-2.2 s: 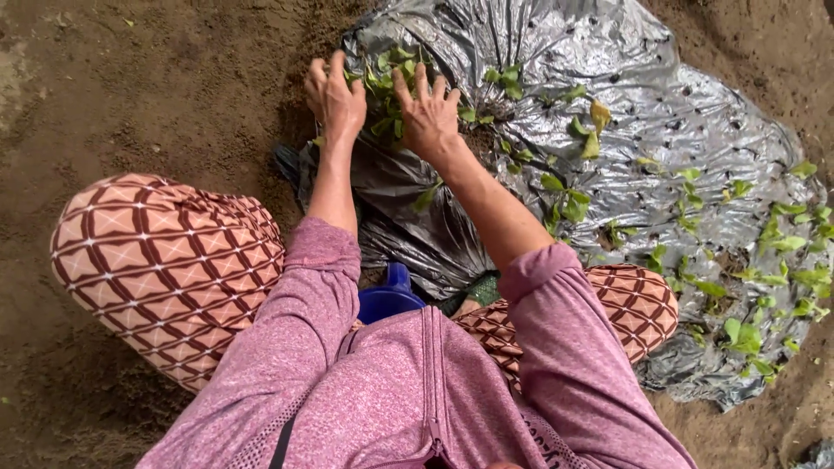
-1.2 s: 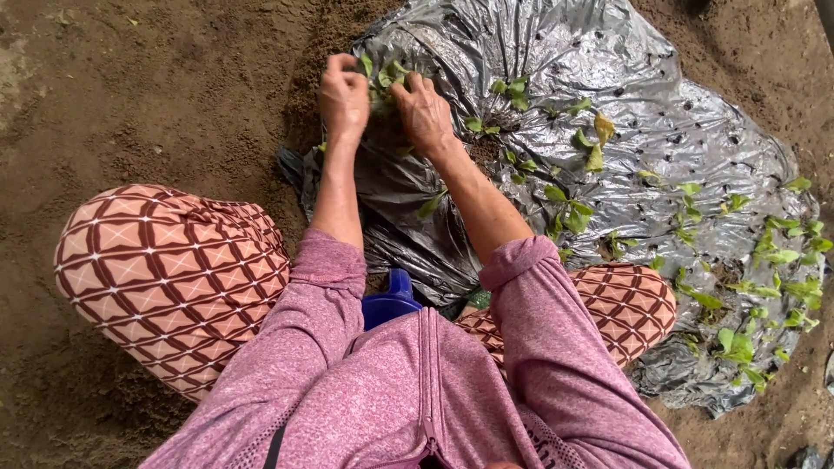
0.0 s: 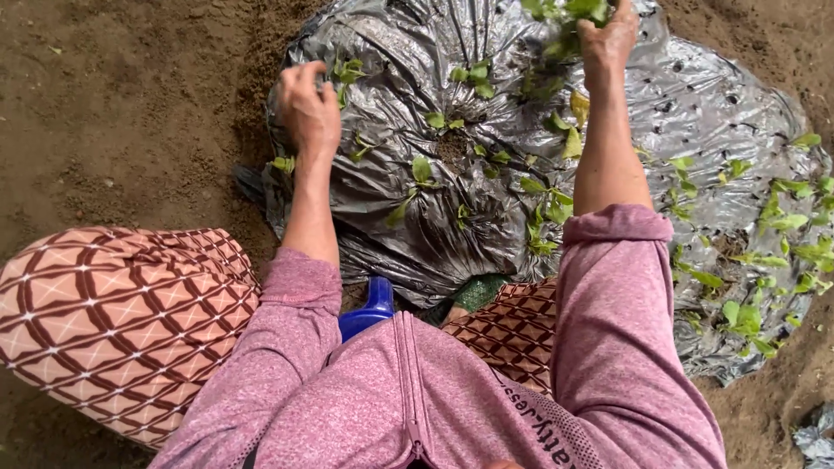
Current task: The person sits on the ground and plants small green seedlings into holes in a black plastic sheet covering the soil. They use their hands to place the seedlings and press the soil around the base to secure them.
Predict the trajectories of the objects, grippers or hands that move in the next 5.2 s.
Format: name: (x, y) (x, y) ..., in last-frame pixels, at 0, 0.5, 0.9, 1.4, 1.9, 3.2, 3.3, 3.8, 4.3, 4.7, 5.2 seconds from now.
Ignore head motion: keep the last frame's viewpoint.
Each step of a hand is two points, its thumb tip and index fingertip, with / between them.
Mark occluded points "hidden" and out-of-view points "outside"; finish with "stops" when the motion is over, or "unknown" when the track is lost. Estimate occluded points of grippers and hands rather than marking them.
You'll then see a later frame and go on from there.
thin green seedling: (360, 151) (360, 151) (350, 148) (468, 83) hidden hidden hidden hidden hidden hidden hidden
round-leaved green seedling: (348, 72) (348, 72) (348, 72) (348, 72) (318, 89) (530, 170) (530, 170) (497, 166) (511, 178) (572, 163) (572, 165)
tiny green seedling: (341, 96) (341, 96) (341, 96) (341, 96) (341, 96) (322, 74) (324, 74) (439, 104) (492, 149) (565, 157) (562, 140)
left hand: (324, 83)/(324, 69) (334, 65)/(333, 69) (287, 89)/(289, 91) (309, 116)/(303, 103) (326, 96)/(328, 85) (319, 78)/(309, 64) (313, 77)/(309, 72) (430, 105)/(429, 100) (484, 150)/(484, 144) (424, 190)/(428, 180) (352, 84)/(357, 94)
right hand: (585, 23)/outside (488, 46)/(482, 8) (371, 127)/(365, 121) (472, 69)/(469, 62) (485, 61)/(479, 47) (534, 124)/(519, 113) (536, 124)/(516, 114) (484, 117)/(475, 103) (495, 132)/(486, 124) (569, 103)/(557, 96) (575, 115)/(563, 111)

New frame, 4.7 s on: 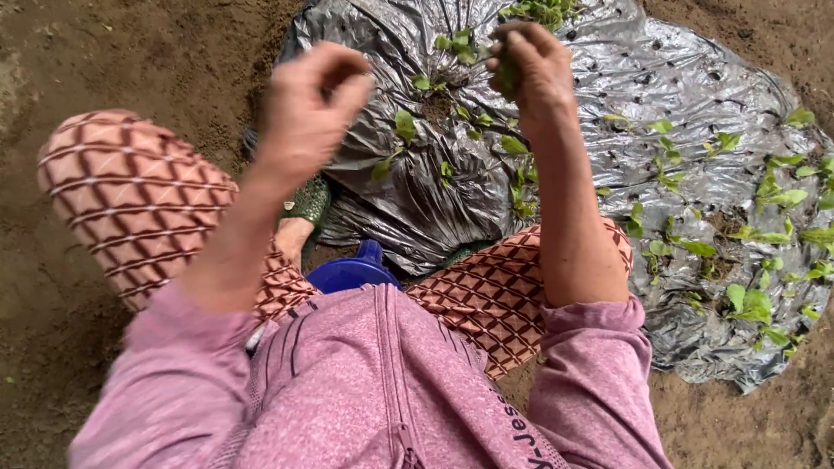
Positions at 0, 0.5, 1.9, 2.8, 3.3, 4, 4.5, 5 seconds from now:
tiny green seedling: (502, 72) (469, 14) outside hidden hidden hidden hidden hidden
yellow-green seedling: (287, 130) (287, 130) hidden (300, 142) (297, 144) (283, 105) (357, 93) (492, 35)
left hand: (366, 83)/(369, 73) (332, 37)/(337, 48) (393, 64)/(394, 32) (287, 131)/(275, 120) (287, 133)/(282, 133) (278, 99)/(282, 90) (342, 92)/(345, 47) (383, 27)/(385, 24)
right hand: (511, 37)/(501, 30) (516, 44)/(503, 39) (491, 57)/(480, 66) (385, 63)/(383, 56) (374, 81)/(372, 78) (352, 87)/(347, 88) (332, 56)/(340, 74) (482, 19)/(480, 24)

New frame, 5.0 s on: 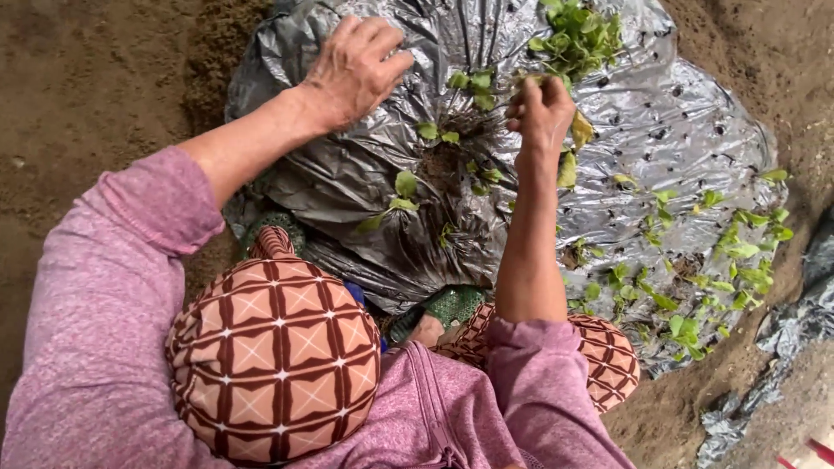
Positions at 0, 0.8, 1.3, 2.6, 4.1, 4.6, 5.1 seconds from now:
small light green seedling: hidden hidden hidden hidden hidden (559, 52) (436, 17)
left hand: (399, 60)/(403, 56) (394, 55)/outside (394, 52)/outside (367, 53)/outside (392, 68)/(384, 21) (388, 48)/(383, 12) outside/(362, 11)
right hand: (531, 78)/(525, 81) (427, 29)/(407, 21) (415, 35)/(404, 34) (424, 66)/(395, 35) (477, 64)/(471, 24) (550, 61)/(547, 61) (427, 8)/(429, 11)

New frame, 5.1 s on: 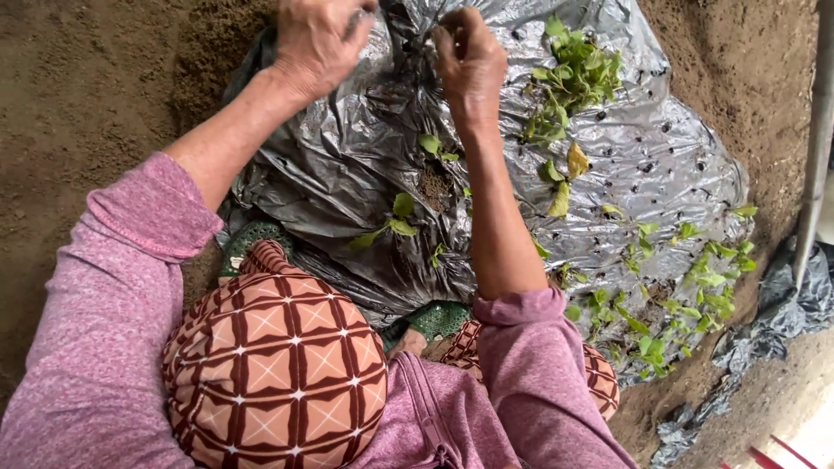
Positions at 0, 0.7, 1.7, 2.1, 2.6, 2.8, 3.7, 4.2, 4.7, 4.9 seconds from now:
small light green seedling: (450, 39) (409, 50) stops
broad-leaved green seedling: (395, 220) (395, 220) (395, 220) (395, 220) (395, 220) (395, 220) (395, 220) (397, 233) (410, 244) (411, 241)
left hand: (368, 10)/(371, 22) (380, 45)/(379, 33) (385, 62)/(379, 31) (359, 59)/(377, 27) (355, 68)/(360, 18) (378, 61)/(388, 8) (366, 201)/(380, 191) (372, 227)/(383, 221) (380, 210)/(409, 217) (376, 211)/(405, 213)
right hand: (440, 29)/(443, 32) (406, 54)/(413, 43) (449, 30)/(432, 21) (451, 34)/(440, 24) (450, 46)/(435, 41) (429, 64)/(416, 60) (483, 159)/(470, 154) (403, 228)/(399, 224) (415, 241)/(407, 234) (417, 239)/(410, 233)

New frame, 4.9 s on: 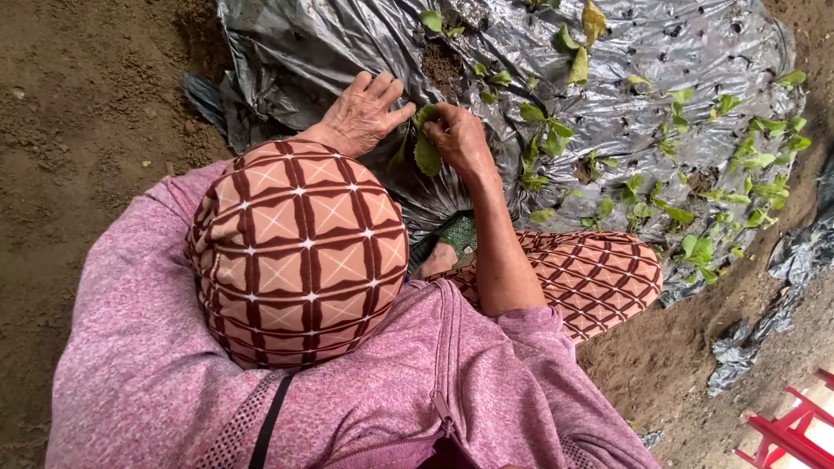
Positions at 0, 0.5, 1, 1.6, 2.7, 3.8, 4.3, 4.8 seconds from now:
broad-leaved green seedling: (425, 142) (423, 142) (422, 142) (390, 151) stops
left hand: (383, 106)/(413, 102) (424, 58)/(417, 66) (419, 54)/(422, 73) (354, 66)/(353, 48) (364, 63)/(366, 10) (363, 67)/(368, 17) stops
right hand: (427, 126)/(420, 121) (425, 124)/(420, 127) (427, 124)/(419, 128) (436, 119)/(428, 121) (367, 12)/(353, 8) outside outside outside

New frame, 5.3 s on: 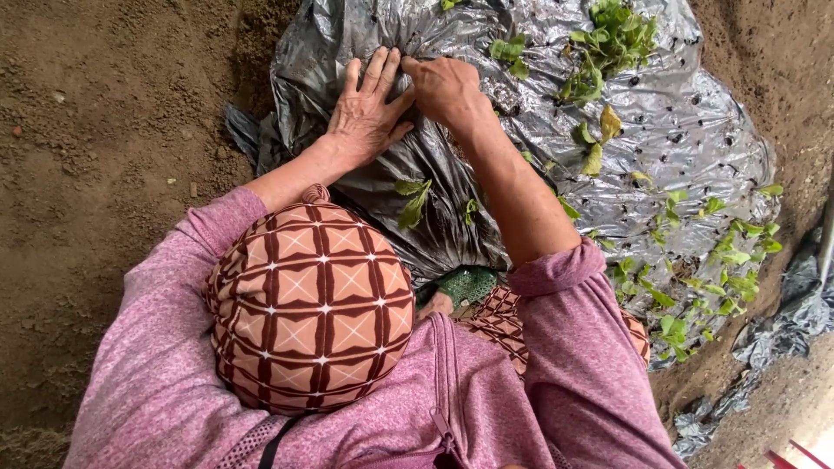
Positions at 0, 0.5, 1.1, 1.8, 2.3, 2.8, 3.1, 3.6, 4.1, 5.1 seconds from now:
small green sprout: hidden hidden hidden hidden hidden hidden (605, 57) (494, 47) (423, 36) (408, 40)
left hand: (414, 122)/(424, 80) (413, 124)/(421, 82) (410, 124)/(422, 83) (411, 123)/(420, 81) (412, 124)/(421, 78) (413, 124)/(422, 78) (413, 124)/(421, 77) (414, 118)/(417, 75) (383, 65)/(379, 53) (391, 80)/(391, 67)
right hand: (419, 79)/(418, 81) (417, 82)/(420, 82) (414, 83)/(425, 89) (438, 79)/(411, 62) (598, 68)/(603, 62) (614, 55)/(615, 49) (609, 59)/(608, 60) (485, 56)/(481, 53) (436, 39)/(444, 48) (437, 53)/(444, 28)

